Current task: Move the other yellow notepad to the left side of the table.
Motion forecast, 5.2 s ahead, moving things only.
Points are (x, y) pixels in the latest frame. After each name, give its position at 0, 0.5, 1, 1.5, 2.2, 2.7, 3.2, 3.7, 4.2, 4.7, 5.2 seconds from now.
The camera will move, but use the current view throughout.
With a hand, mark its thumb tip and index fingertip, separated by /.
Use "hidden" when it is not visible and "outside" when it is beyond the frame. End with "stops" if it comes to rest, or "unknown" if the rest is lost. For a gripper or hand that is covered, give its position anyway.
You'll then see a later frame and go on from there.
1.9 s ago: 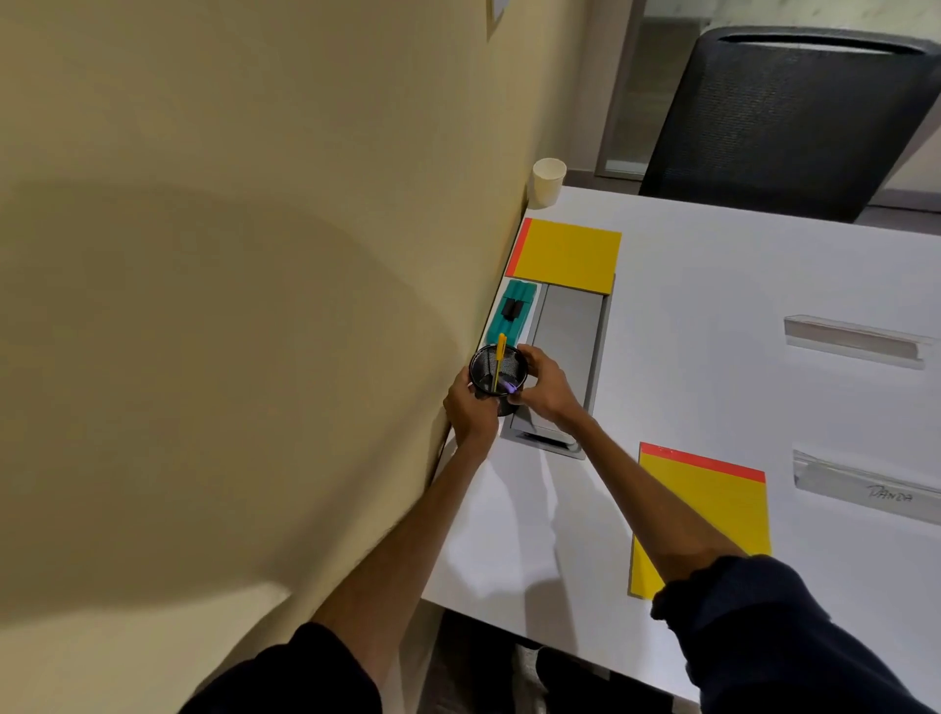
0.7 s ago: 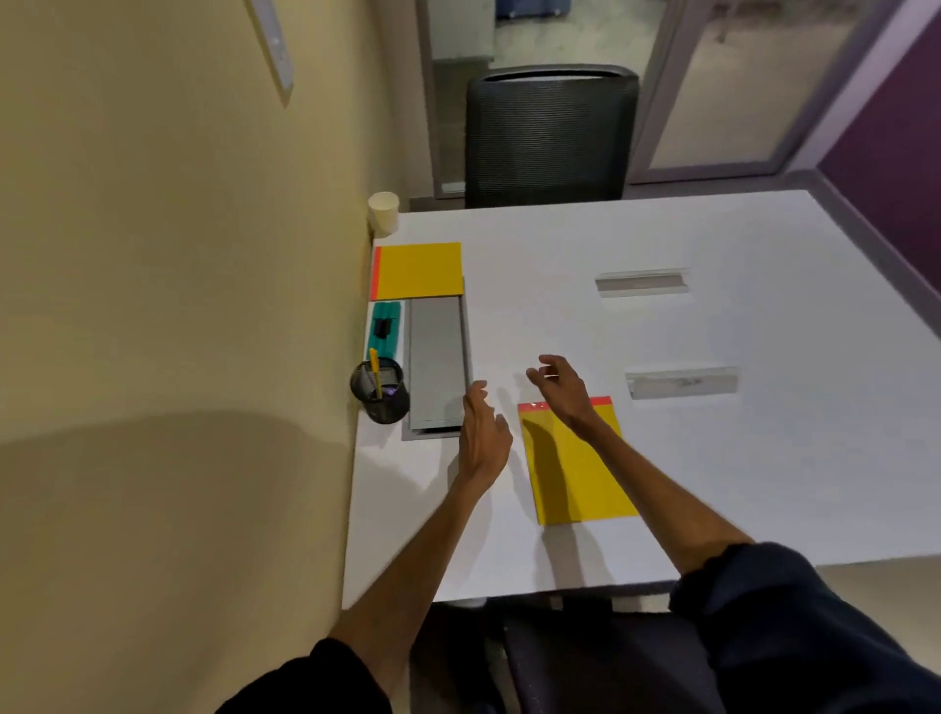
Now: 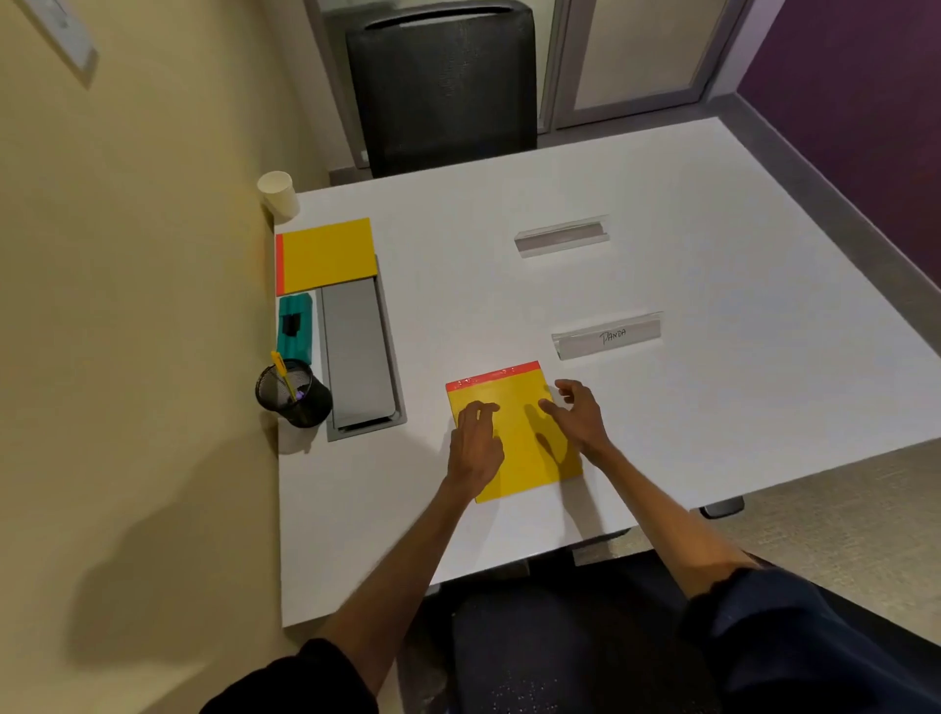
yellow notepad with red binding: (513, 430) (510, 428) (509, 429) (516, 427) (447, 381) (408, 456) (380, 495) (368, 489) (361, 492) (357, 479) (347, 484)
left hand: (493, 436)/(494, 408) (501, 448)/(473, 412) (499, 441)/(464, 406) (478, 400)/(475, 397) (394, 398)/(367, 383) (397, 515)/(370, 457) (385, 558)/(360, 503) (360, 550)/(342, 497) (365, 524)/(309, 489) (322, 521)/(303, 480) (343, 517)/(326, 482)
right hand: (542, 404)/(558, 386) (543, 425)/(571, 403) (539, 447)/(557, 414) (532, 434)/(556, 406) (488, 393)/(498, 366) (429, 484)/(460, 409) (404, 525)/(425, 425) (390, 539)/(393, 470) (378, 500)/(404, 441) (389, 479)/(407, 431) (375, 505)/(383, 454)

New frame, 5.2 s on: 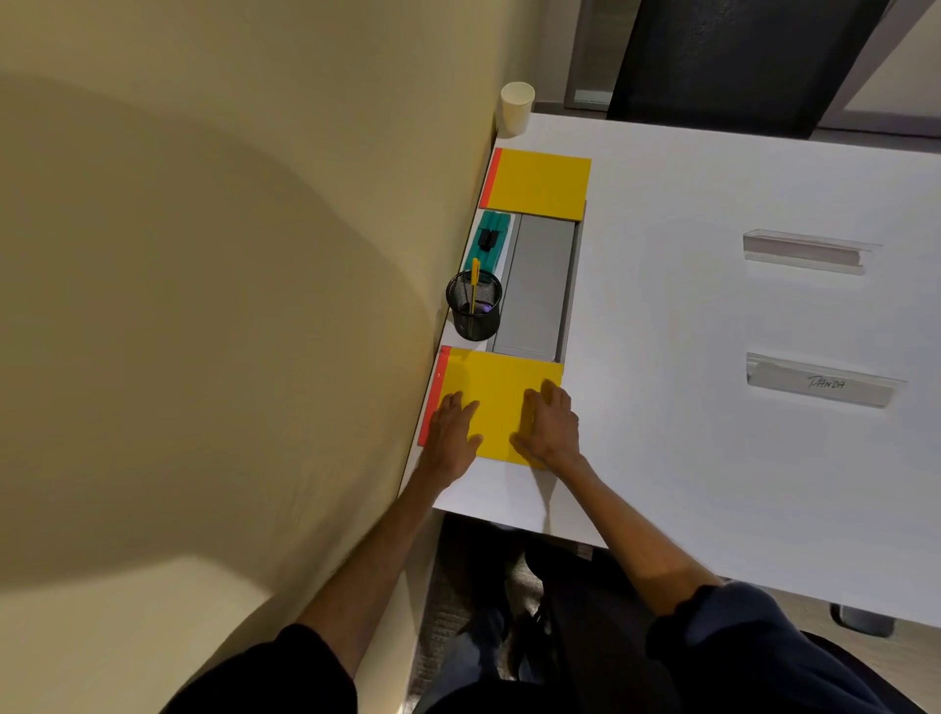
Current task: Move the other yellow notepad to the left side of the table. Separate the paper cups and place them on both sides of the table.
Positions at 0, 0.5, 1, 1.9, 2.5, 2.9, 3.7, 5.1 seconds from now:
left hand: (479, 433)/(473, 397) (475, 430)/(467, 391) (541, 415)/(518, 375) outside/(917, 552) outside outside outside outside
right hand: (512, 437)/(533, 396) (511, 430)/(531, 389) (584, 393)/(609, 361) outside outside unknown

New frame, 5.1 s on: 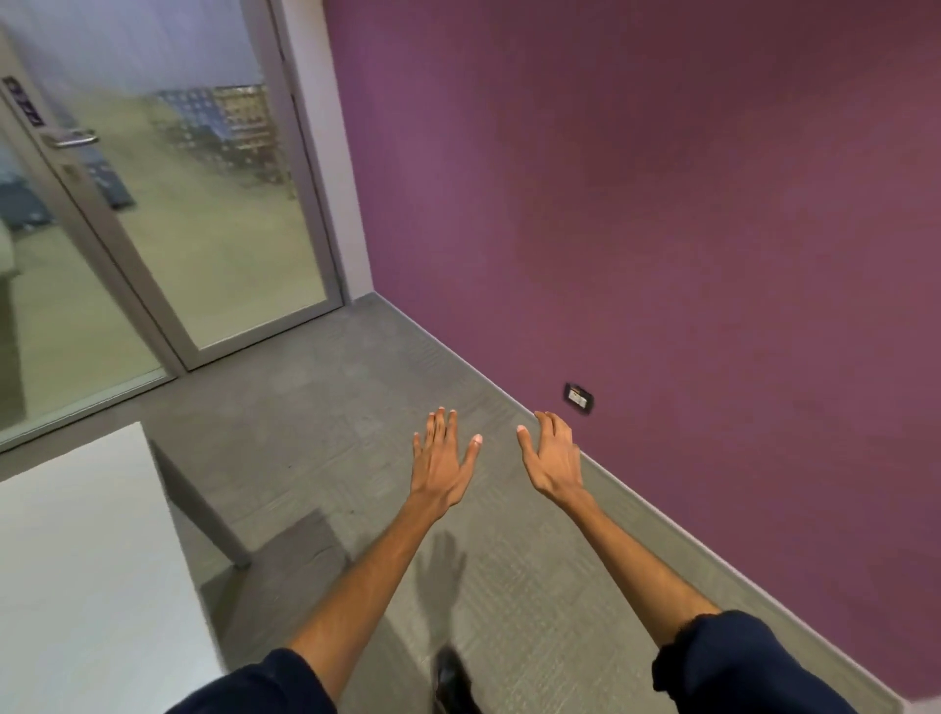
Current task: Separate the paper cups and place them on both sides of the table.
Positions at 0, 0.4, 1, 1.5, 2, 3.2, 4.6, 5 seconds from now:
left hand: (475, 437)/(448, 410) (407, 358)/(383, 345) (310, 298)/(279, 293) (236, 271)/(198, 271) (125, 266)/(90, 269) outside outside outside
right hand: (523, 429)/(538, 416) (444, 347)/(458, 338) (335, 286)/(343, 280) (257, 254)/(260, 252) (143, 244)/(143, 245) outside outside outside

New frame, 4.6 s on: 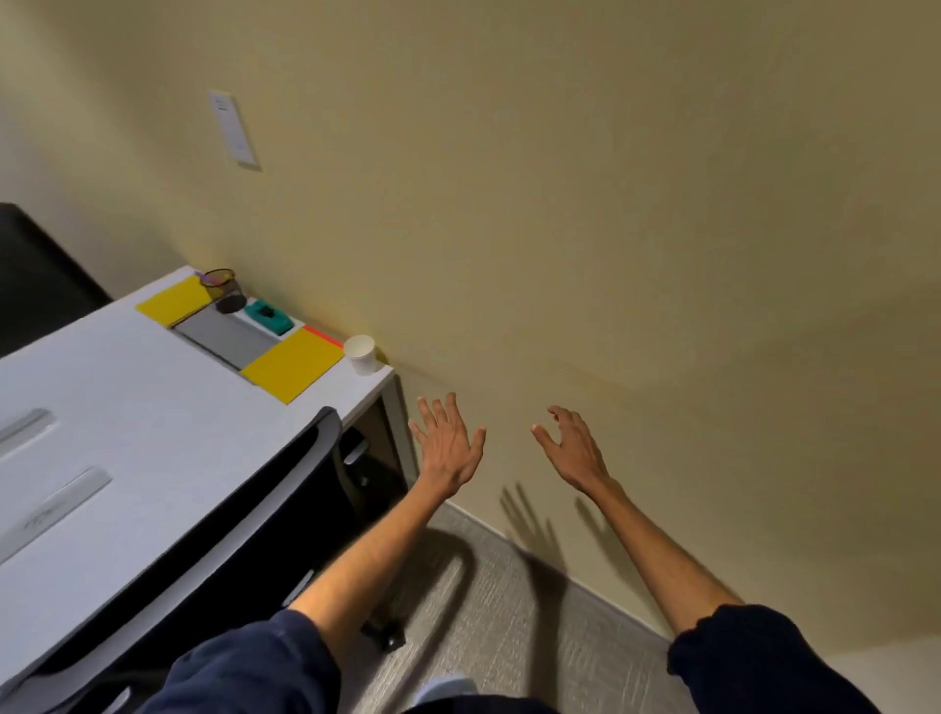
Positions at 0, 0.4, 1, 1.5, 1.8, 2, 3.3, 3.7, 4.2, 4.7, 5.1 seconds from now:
white paper cup: (362, 356) (362, 356) (362, 356) (364, 356) (340, 353) (313, 351) outside outside outside outside outside
white paper cup: (360, 349) (360, 349) (360, 349) (362, 350) (339, 345) (316, 343) (12, 516) outside outside outside outside
left hand: (483, 427)/(449, 397) (421, 379)/(382, 364) (349, 351)/(326, 332) (363, 363)/(346, 351) (341, 358)/(320, 346) (318, 344)/(296, 340) outside outside outside outside outside
right hand: (537, 428)/(550, 413) (463, 390)/(472, 375) (372, 348)/(384, 328) (373, 361)/(372, 335) (340, 351)/(342, 332) (305, 345)/(314, 330) outside/(2, 488) outside outside outside outside

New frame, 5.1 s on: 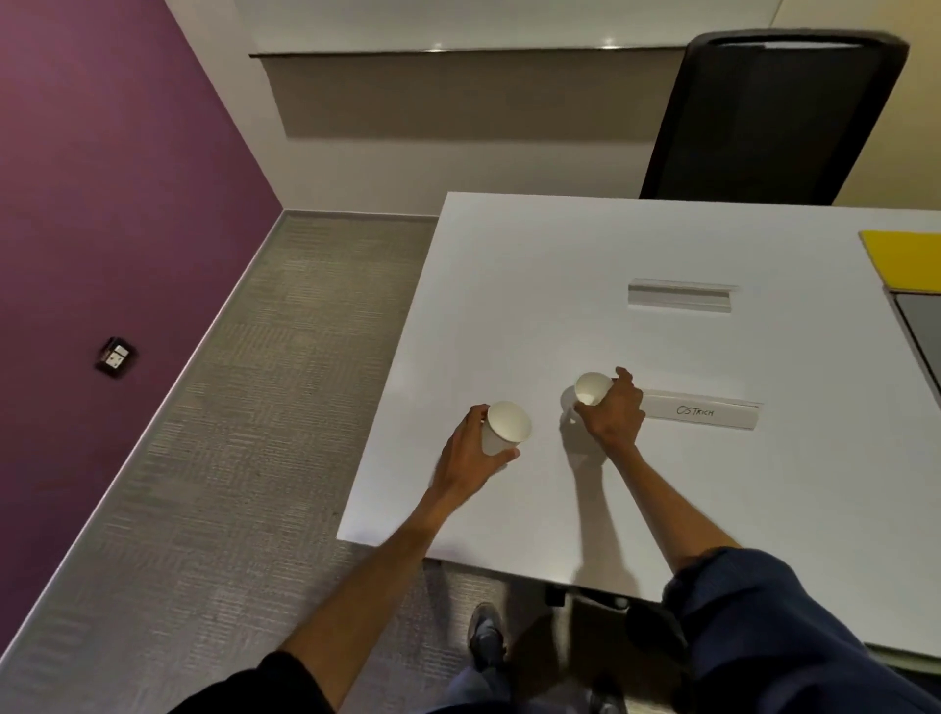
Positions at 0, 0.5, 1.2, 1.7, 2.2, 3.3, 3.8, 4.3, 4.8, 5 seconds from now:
white paper cup: (504, 428) (493, 417) (408, 459) (235, 456) (76, 443) (156, 190) (278, 108) (362, 79) (452, 37) (492, 41)
left hand: (519, 453)/(493, 413) (505, 441)/(480, 400) (432, 486)/(394, 439) (234, 503)/(187, 466) (87, 476)/(41, 440) (154, 211)/(144, 187) (272, 126)/(272, 104) (357, 93)/(357, 81) (439, 50)/(446, 39) (478, 51)/(488, 42)
right hand: (577, 406)/(619, 375) (551, 385)/(590, 362) (405, 465)/(416, 427) (228, 467)/(247, 423) (66, 447)/(94, 410) (151, 188)/(173, 178) (271, 110)/(292, 103) (354, 78)/(375, 76) (445, 34)/(468, 36) (483, 38)/(506, 43)

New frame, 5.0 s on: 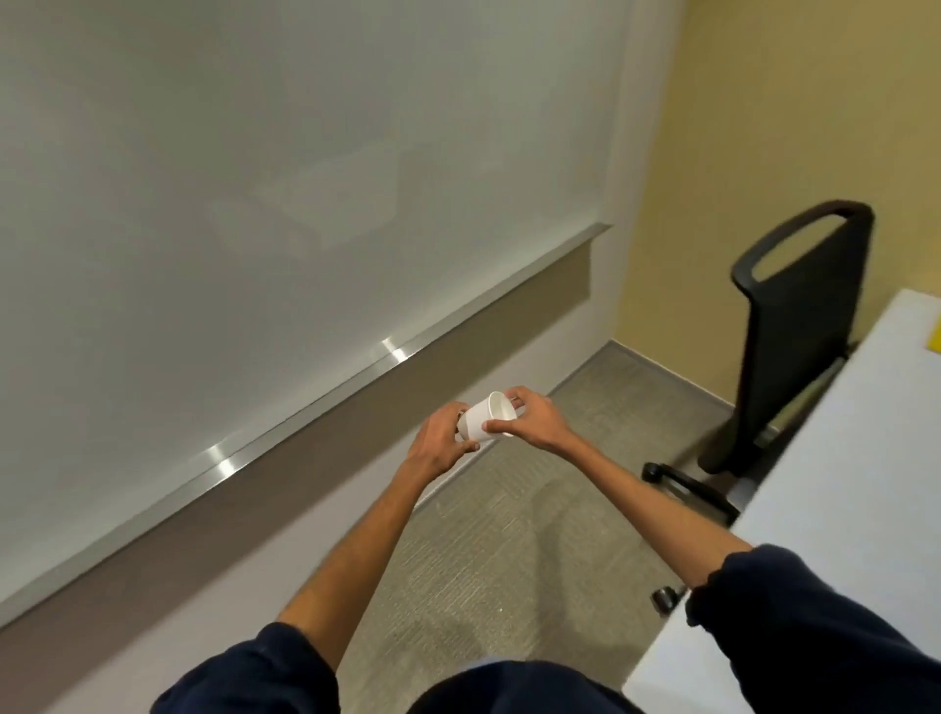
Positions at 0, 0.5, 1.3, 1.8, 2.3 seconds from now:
white paper cup: (488, 417) (645, 388) (895, 513) outside outside
left hand: (483, 446)/(469, 416) (630, 410)/(628, 386) (859, 519)/(875, 499) outside outside
right hand: (486, 429)/(504, 403) (640, 384)/(661, 375) (870, 495)/outside outside outside

